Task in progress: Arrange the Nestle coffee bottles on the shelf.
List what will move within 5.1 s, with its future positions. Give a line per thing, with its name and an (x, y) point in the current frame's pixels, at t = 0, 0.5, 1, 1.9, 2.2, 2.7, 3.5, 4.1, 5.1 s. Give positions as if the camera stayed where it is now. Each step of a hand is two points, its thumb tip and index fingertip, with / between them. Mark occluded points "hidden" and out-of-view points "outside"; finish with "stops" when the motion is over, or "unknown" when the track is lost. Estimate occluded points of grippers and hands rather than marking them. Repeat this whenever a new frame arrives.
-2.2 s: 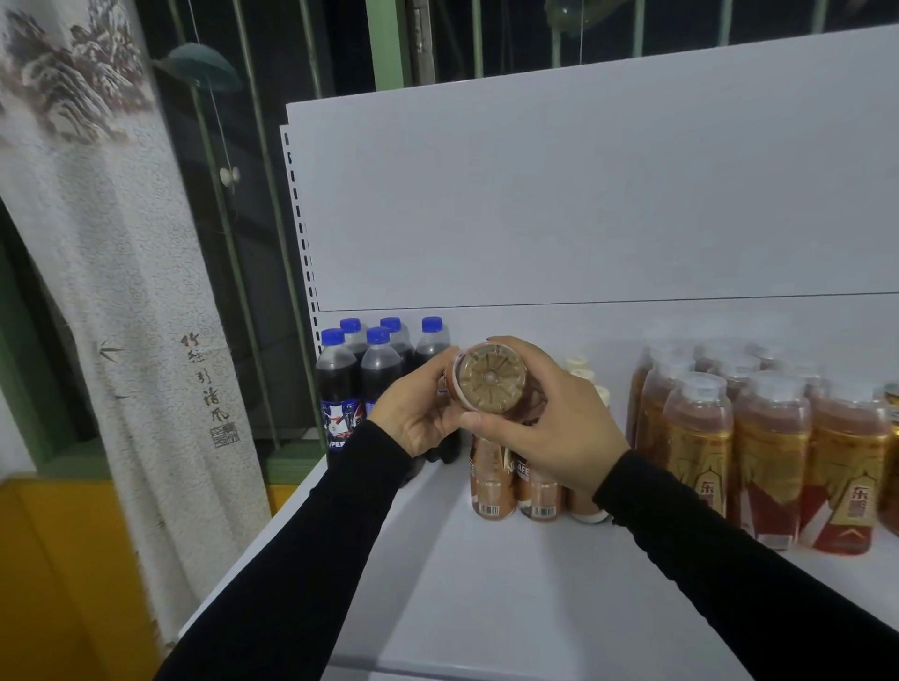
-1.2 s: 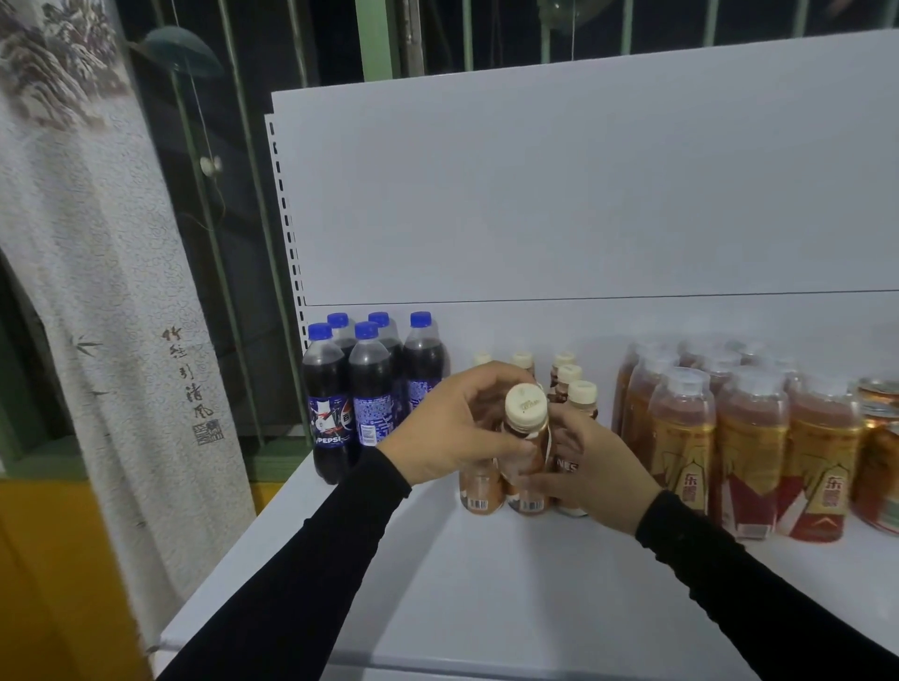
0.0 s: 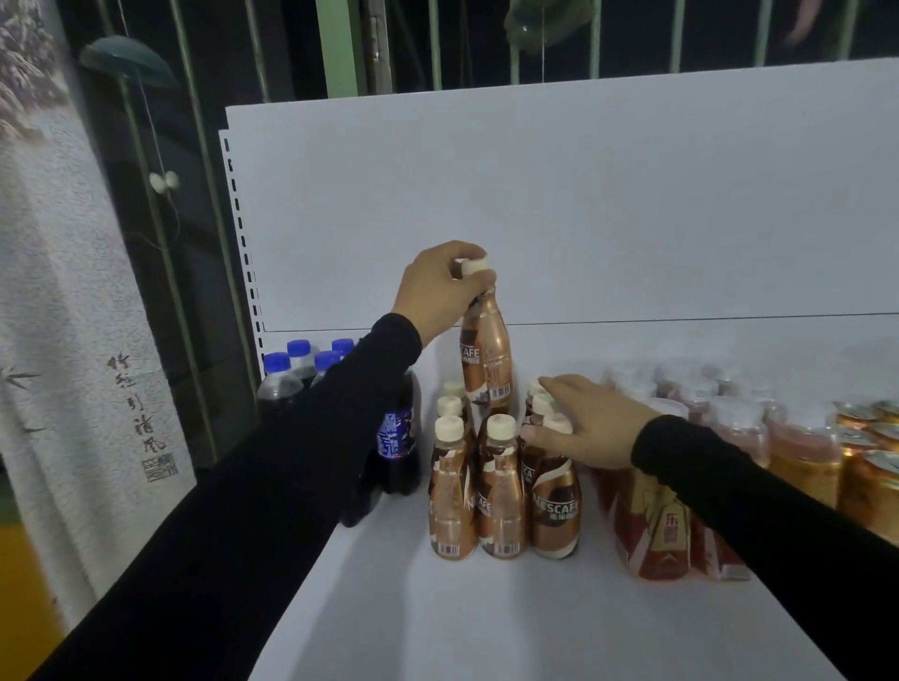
Nescafe coffee bottle: (486, 344) (498, 396) (496, 408) stops
Nescafe coffee bottle: (541, 411) (541, 411) (541, 411) (546, 406) (543, 365) (505, 391) (475, 550) (462, 559) (455, 564)
left hand: (491, 274)/(487, 259) (511, 384)/(509, 364) (506, 406)/(504, 395) (552, 389)/(551, 377) (541, 296)/(535, 277) (500, 284)/(497, 265) (475, 441)/(490, 429) (461, 459)/(473, 453) (468, 469)/(465, 455)
right hand: (519, 427)/(538, 372) (513, 448)/(534, 393) (514, 449)/(534, 389) (589, 404)/(593, 366) (587, 395)/(593, 366) (510, 434)/(531, 383) (511, 555)/(491, 507) (498, 565)/(493, 528) (472, 570)/(475, 548)

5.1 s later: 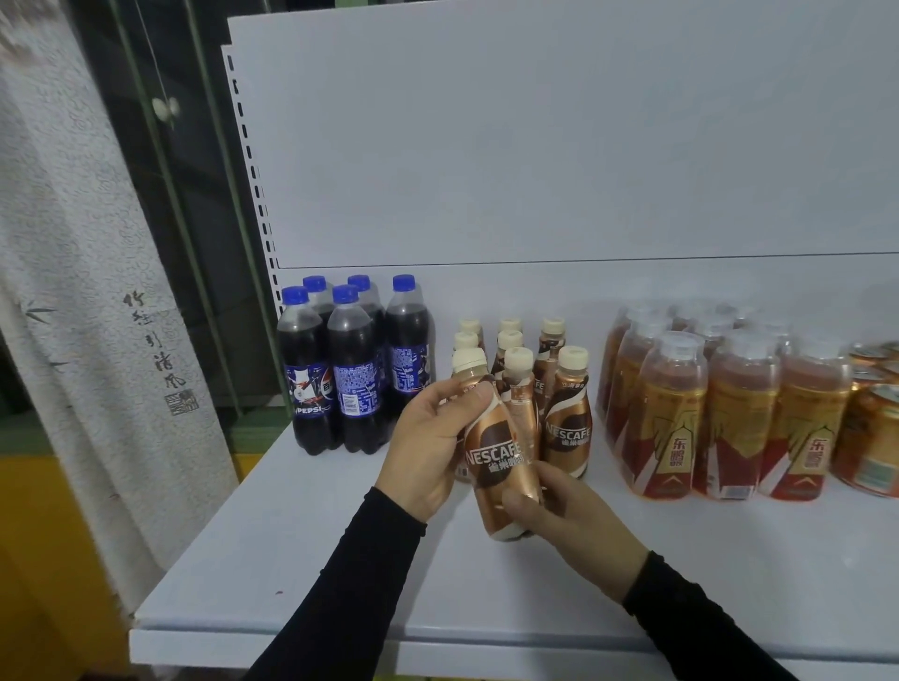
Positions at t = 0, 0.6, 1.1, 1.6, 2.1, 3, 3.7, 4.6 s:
Nescafe coffee bottle: (494, 449) (495, 449) (501, 448) (493, 432) (472, 393) (470, 395) (529, 431) (537, 276)
left hand: (489, 391)/(484, 383) (486, 398)/(488, 382) (491, 394)/(486, 374) (486, 396)/(485, 369) (445, 334)/(459, 346) (466, 352)/(463, 337) (535, 444)/(540, 386) (550, 191)/(543, 178)
right hand: (495, 478)/(495, 463) (507, 479)/(495, 457) (523, 462)/(506, 444) (526, 469)/(499, 452) (459, 477)/(483, 359) (498, 417)/(486, 372) (518, 477)/(539, 413) (610, 306)/(613, 271)

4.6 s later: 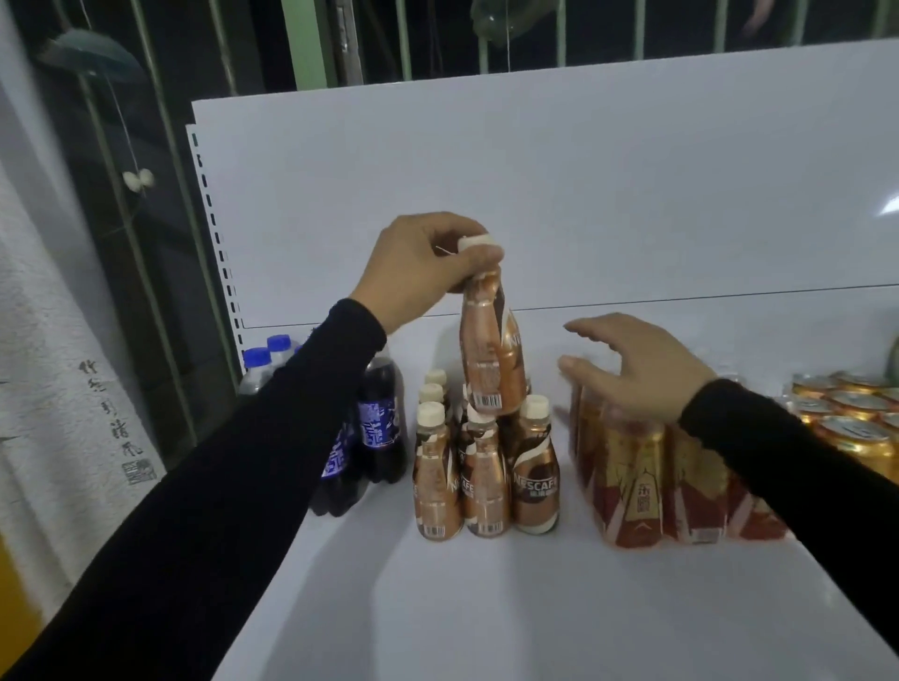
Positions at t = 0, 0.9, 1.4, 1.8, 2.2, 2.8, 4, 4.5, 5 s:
Nescafe coffee bottle: (486, 334) (525, 393) (522, 396) stops
Nescafe coffee bottle: (435, 379) hidden hidden (438, 383) (439, 380) (418, 306) (436, 405) (447, 411) (445, 415)
left hand: (493, 254)/(486, 243) (540, 387)/(531, 368) (534, 383)/(527, 373) (455, 369)/(441, 372) (436, 360)/(432, 359) (386, 254)/(389, 260) (431, 335)/(411, 318) (431, 348)/(425, 329) (432, 350)/(427, 336)
right hand: (561, 358)/(564, 322) (556, 376)/(572, 352) (559, 388)/(570, 352) (559, 387)/(571, 355) (558, 380)/(571, 352) (508, 333)/(521, 309) (461, 435)/(444, 422) (481, 420)/(458, 420) (485, 427)/(455, 424)

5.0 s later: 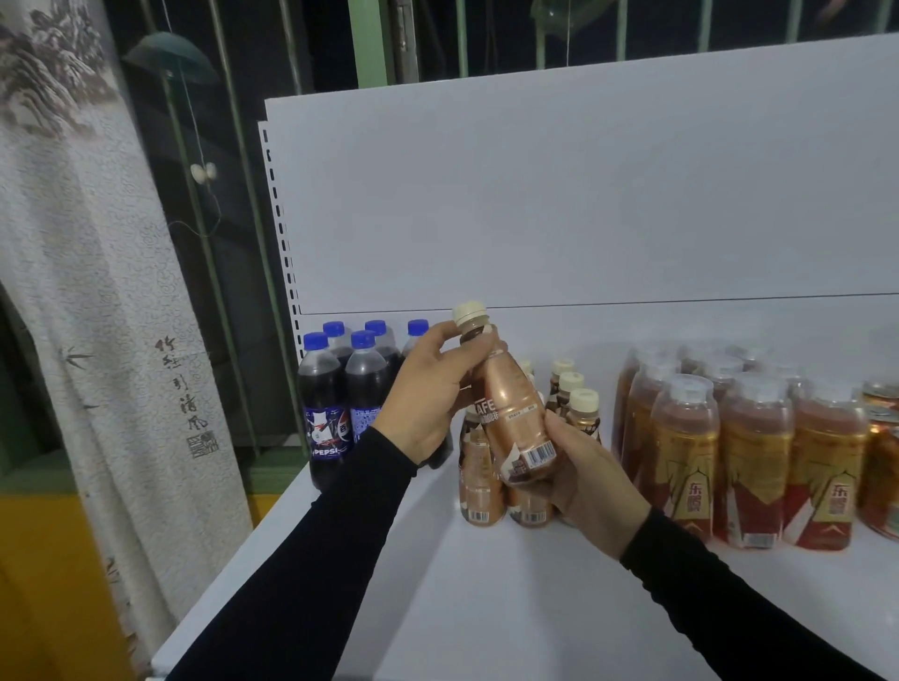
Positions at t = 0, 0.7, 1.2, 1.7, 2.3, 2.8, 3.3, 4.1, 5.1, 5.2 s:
Nescafe coffee bottle: (507, 399) (499, 399) (506, 400) (508, 385) (497, 370) (495, 347) (492, 351) (507, 362) (483, 308) (481, 297)
left hand: (489, 338)/(482, 326) (484, 337)/(468, 324) (489, 338)/(471, 320) (496, 344)/(478, 309) (478, 317)/(470, 323) (466, 315)/(482, 337) (467, 321)/(481, 342) (518, 350)/(507, 297) (489, 240)/(480, 229) (492, 231)/(477, 221)
right hand: (540, 414)/(509, 411) (524, 423)/(503, 410) (536, 420)/(509, 416) (536, 405)/(509, 399) (488, 441)/(512, 352) (466, 387)/(492, 309) (465, 393)/(491, 317) (490, 414)/(516, 348) (539, 358)/(545, 326) (558, 351)/(568, 319)

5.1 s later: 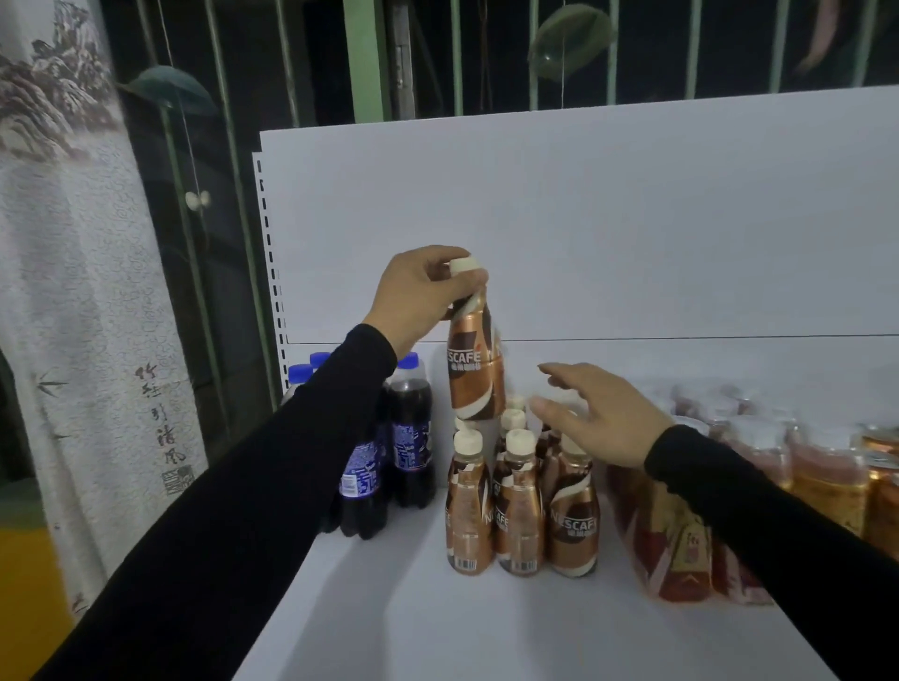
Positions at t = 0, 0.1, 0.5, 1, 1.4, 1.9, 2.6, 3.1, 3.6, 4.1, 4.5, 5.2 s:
Nescafe coffee bottle: (472, 347) (471, 334) (476, 355) (477, 406) (475, 408) (473, 405) (473, 405) (473, 405) hidden hidden hidden hidden
Nescafe coffee bottle: (514, 403) (514, 403) (514, 403) (514, 403) (514, 403) (514, 403) (511, 387) (505, 342) (497, 421) (489, 471) (488, 486) (481, 485)
left hand: (480, 277)/(471, 265) (483, 267)/(469, 256) (486, 303)/(476, 289) (484, 400)/(478, 387) (481, 412)/(478, 402) (499, 379)/(493, 369) (514, 356)/(508, 353) (488, 266)/(486, 266) (483, 355)/(474, 336) (485, 409)/(472, 391) (470, 417)/(463, 404) (473, 422)/(452, 401)
right hand: (530, 400)/(536, 363) (550, 391)/(561, 356) (583, 397)/(600, 370) (579, 401)/(599, 387) (582, 407)/(603, 385) (580, 406)/(602, 384) (590, 377)/(609, 371) (525, 367)/(543, 330) (510, 452)/(500, 436) (514, 499)/(495, 478) (513, 490)/(498, 490) (503, 526)/(481, 503)

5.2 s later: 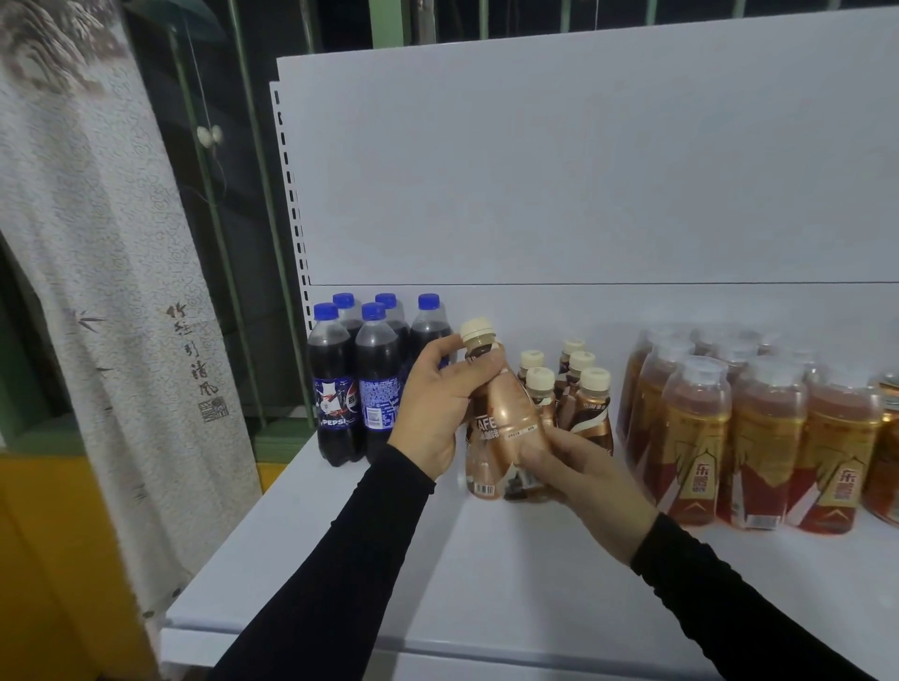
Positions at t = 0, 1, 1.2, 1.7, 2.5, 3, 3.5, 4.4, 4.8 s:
Nescafe coffee bottle: (506, 410) (506, 399) (494, 393) (498, 364) (502, 359) (512, 358) (523, 393) (530, 269) (537, 298)
left hand: (498, 354)/(476, 337) (487, 356)/(470, 333) (501, 371)/(478, 334) (478, 318)/(489, 337) (476, 315)/(489, 337) (512, 314)/(505, 285) (526, 383)/(528, 332) (542, 202)/(531, 187) (547, 247)/(540, 232)
right hand: (527, 445)/(504, 428) (535, 428)/(510, 416) (514, 426)/(509, 403) (487, 418)/(512, 335) (479, 398)/(499, 323) (499, 399)/(515, 363) (503, 443)/(522, 386) (601, 326)/(616, 292) (607, 336)/(630, 325)

